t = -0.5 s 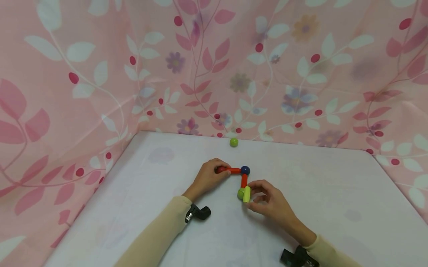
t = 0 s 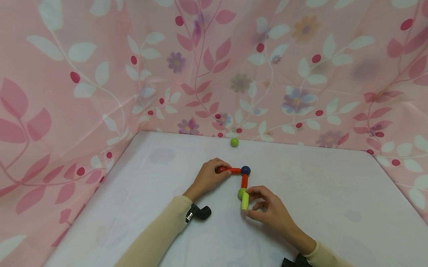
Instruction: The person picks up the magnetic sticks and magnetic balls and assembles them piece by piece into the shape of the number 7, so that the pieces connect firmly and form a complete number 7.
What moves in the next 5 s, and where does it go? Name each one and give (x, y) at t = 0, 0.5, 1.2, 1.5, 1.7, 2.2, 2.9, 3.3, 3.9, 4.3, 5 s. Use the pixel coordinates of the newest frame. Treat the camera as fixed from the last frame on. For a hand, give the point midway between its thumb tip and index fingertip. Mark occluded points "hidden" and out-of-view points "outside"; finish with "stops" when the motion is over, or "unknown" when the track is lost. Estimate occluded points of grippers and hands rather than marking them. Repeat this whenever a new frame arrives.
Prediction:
right hand: (244, 203) (242, 207) (241, 210) (241, 211) (241, 211) (240, 210) (242, 210) (240, 212) (240, 211) (242, 210) (248, 200)

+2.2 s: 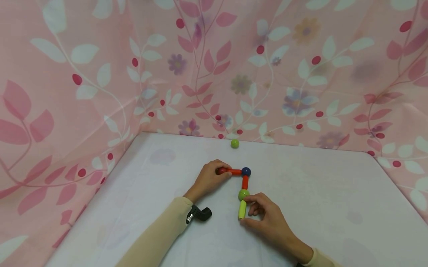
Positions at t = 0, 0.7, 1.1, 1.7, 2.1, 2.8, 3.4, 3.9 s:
right hand: (241, 211) (242, 212) (240, 213) (241, 212) (243, 212) (249, 201) (253, 187) (258, 171)

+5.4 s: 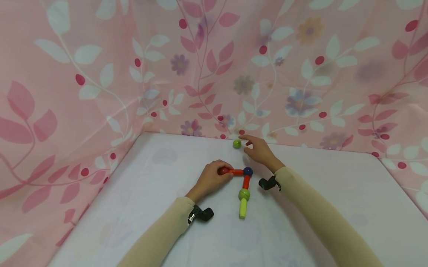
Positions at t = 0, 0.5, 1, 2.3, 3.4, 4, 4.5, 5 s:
lime green magnetic ball: (237, 144) (237, 145) (238, 146) (240, 146) (242, 149) (246, 158) (245, 168) (250, 175)
right hand: (241, 143) (239, 143) (238, 146) (238, 145) (241, 149) (245, 158) (244, 168) (249, 176)

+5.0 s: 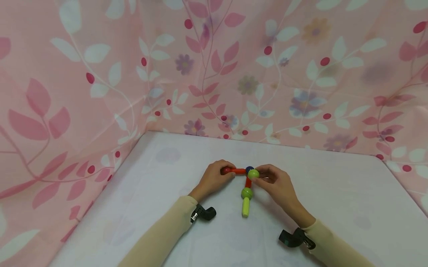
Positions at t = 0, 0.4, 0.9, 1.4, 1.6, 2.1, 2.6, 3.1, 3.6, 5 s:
lime green magnetic ball: (253, 175) (252, 183) (249, 194) (245, 195) (243, 196) (243, 197) (247, 196) (246, 211) (242, 219) hidden
right hand: (253, 176) (252, 184) (248, 195) (244, 197) (242, 198) (241, 200) (246, 199) (246, 212) (242, 220) unknown

